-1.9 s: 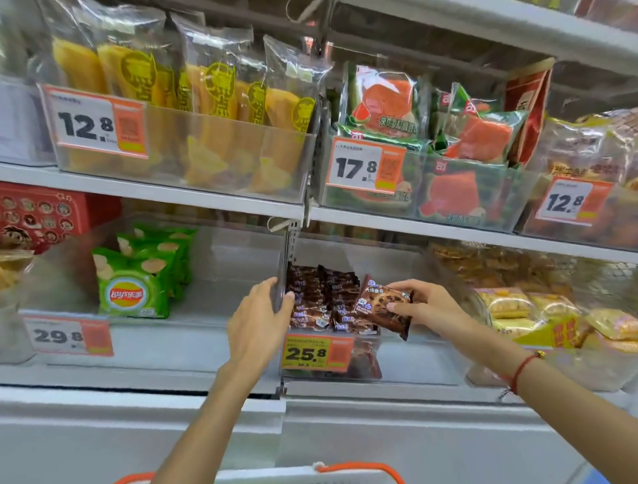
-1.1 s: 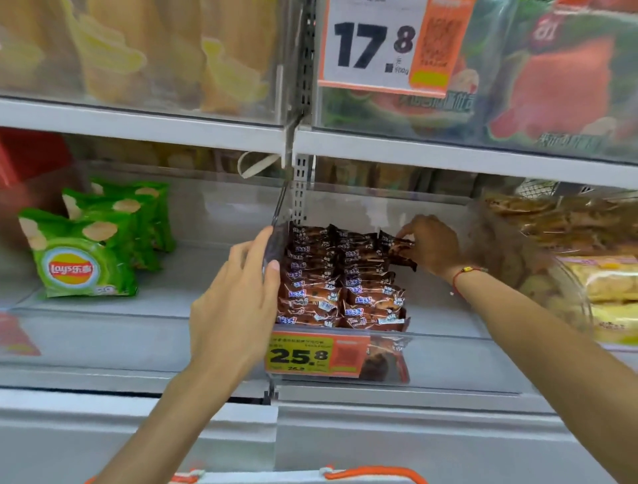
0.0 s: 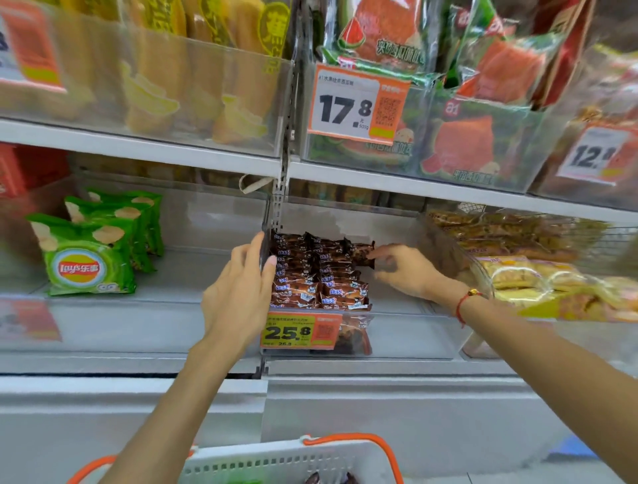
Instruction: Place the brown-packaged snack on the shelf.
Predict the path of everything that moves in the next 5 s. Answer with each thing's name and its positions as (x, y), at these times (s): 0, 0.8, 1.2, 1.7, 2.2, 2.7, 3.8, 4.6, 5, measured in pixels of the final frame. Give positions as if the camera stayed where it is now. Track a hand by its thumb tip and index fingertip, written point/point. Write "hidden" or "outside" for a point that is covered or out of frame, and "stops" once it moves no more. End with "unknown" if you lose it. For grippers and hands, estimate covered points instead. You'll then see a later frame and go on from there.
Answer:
brown cookie packet: hidden outside outside outside outside (377, 473) (392, 258) (366, 257) (359, 256)
left hand: (270, 254)/(261, 228) (313, 471)/(317, 446) outside outside (347, 464)/(349, 473) (356, 434)/(359, 433) (274, 243)/(266, 228) stops
right hand: (375, 272)/(366, 255) outside outside outside outside/(362, 461) (391, 448)/(373, 417) (393, 261)/(394, 246) (365, 255)/(365, 247) (357, 255)/(354, 248)

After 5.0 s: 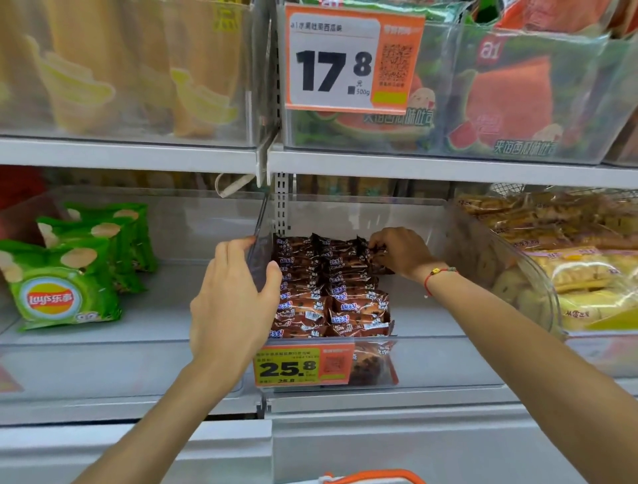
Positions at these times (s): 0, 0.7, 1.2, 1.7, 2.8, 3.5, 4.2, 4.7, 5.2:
brown cookie packet: hidden hidden hidden outside (355, 448) (413, 270) (388, 266) (384, 262) (384, 262)
left hand: (271, 257)/(256, 241) (265, 261)/(250, 236) (318, 474)/(321, 445) outside (332, 423)/(344, 434) (252, 267)/(246, 246) (250, 269)/(248, 255) (250, 270)/(250, 257) (253, 283)/(234, 249)
right hand: (374, 256)/(370, 247) (402, 296)/(388, 284) outside outside (368, 466)/(361, 424) (412, 269)/(421, 254) (386, 268)/(379, 249) (380, 273)/(376, 249) (396, 288)/(391, 282)

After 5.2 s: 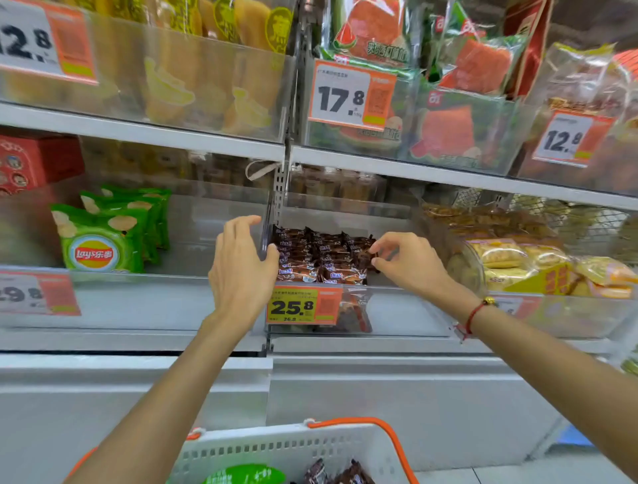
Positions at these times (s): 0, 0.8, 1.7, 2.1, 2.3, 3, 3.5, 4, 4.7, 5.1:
brown cookie packet: hidden hidden (364, 418) (367, 391) (368, 339) (387, 254) (363, 258) (364, 254) (371, 262) (371, 262)
left hand: (272, 240)/(258, 216) outside (344, 423)/(337, 412) (354, 384)/(351, 369) (347, 314)/(348, 298) (269, 232)/(265, 212) (269, 235)/(265, 215) (269, 235)/(265, 215) (293, 296)/(289, 271) outside
right hand: (373, 256)/(369, 252) outside (384, 420)/(375, 383) (361, 396)/(359, 366) (364, 345)/(365, 320) (379, 258)/(387, 247) (363, 259)/(361, 244) (364, 264)/(360, 242) (385, 331)/(377, 325) outside

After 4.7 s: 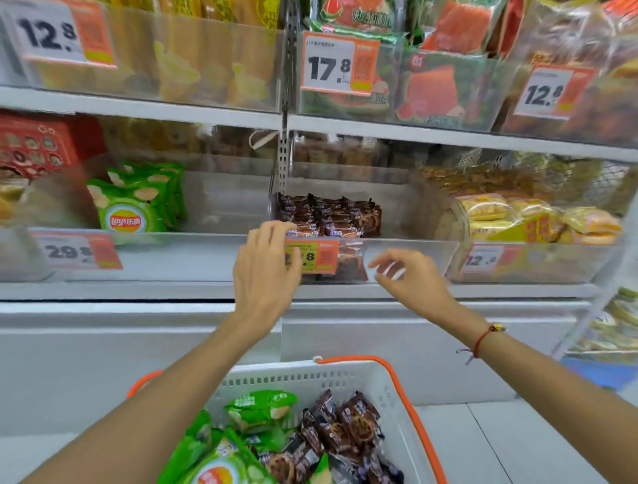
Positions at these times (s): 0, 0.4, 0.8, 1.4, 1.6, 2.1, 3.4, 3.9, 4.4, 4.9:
brown cookie packet: hidden hidden (350, 477) (355, 358) (344, 335) (356, 322) (368, 221) (365, 221) (369, 220) (371, 223)
left hand: (295, 246)/(291, 225) (332, 413)/(334, 403) outside/(331, 463) (360, 375)/(349, 358) (343, 345)/(335, 332) (353, 318)/(336, 290) (273, 196)/(268, 181) (273, 197)/(269, 184) (283, 202)/(270, 182) (344, 291)/(345, 279)
right hand: (377, 275)/(369, 270) (373, 423)/(369, 422) (364, 463)/(373, 452) (359, 333)/(368, 340) (354, 313)/(360, 322) (363, 321)/(366, 294) (369, 234)/(368, 218) (362, 228)/(361, 215) (373, 220)/(369, 207) (375, 317)/(371, 308)

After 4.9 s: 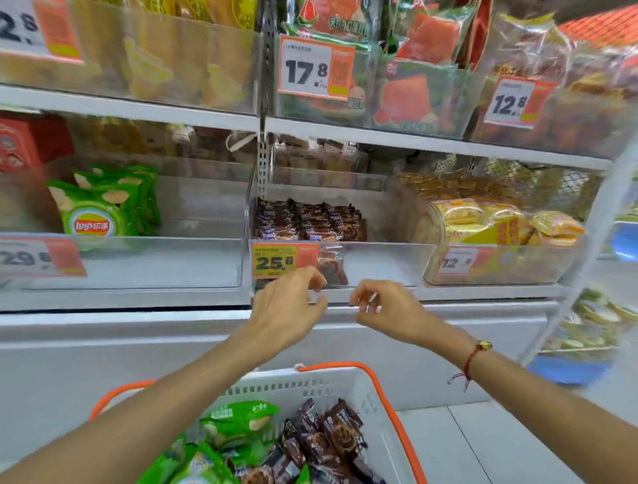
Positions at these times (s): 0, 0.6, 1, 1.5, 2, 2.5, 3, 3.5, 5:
brown cookie packet: hidden outside outside (357, 350) (345, 306) (347, 293) (355, 202) (356, 231) (351, 229)
left hand: (324, 295)/(325, 283) outside/(330, 475) outside/(314, 481) (324, 344)/(344, 356) (336, 312)/(328, 310) (339, 289)/(335, 286) (276, 198)/(273, 180) (251, 205)/(247, 192) (310, 306)/(316, 290)
right hand: (355, 321)/(351, 311) outside outside/(340, 462) (364, 342)/(346, 339) (366, 297)/(352, 303) (355, 287)/(345, 271) (355, 207)/(362, 189) (349, 238)/(348, 223) (354, 322)/(346, 313)

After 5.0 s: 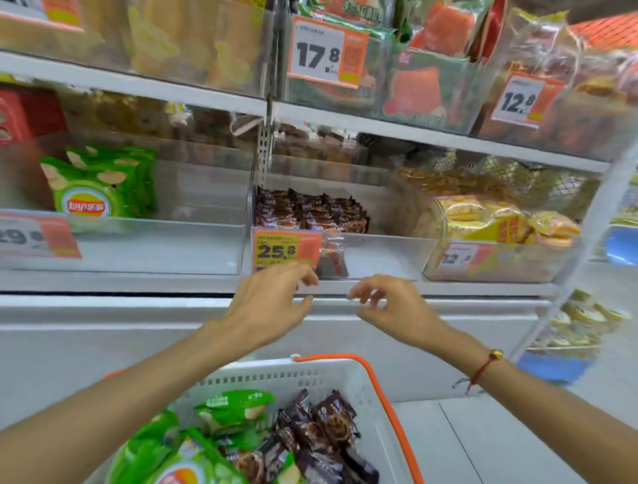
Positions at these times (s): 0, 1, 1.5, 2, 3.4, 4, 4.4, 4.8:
brown cookie packet: hidden (310, 478) (340, 347) (348, 275) (353, 229) stops
left hand: (313, 296)/(319, 280) outside (328, 358)/(334, 342) (330, 275)/(334, 277) (264, 205)/(253, 181) (277, 221)/(269, 188) (322, 333)/(326, 317) outside/(319, 472)
right hand: (355, 314)/(348, 305) outside/(317, 456) (357, 346)/(344, 349) (344, 284)/(348, 263) (351, 237)/(350, 220) (372, 225)/(366, 216) (359, 351)/(350, 350) outside

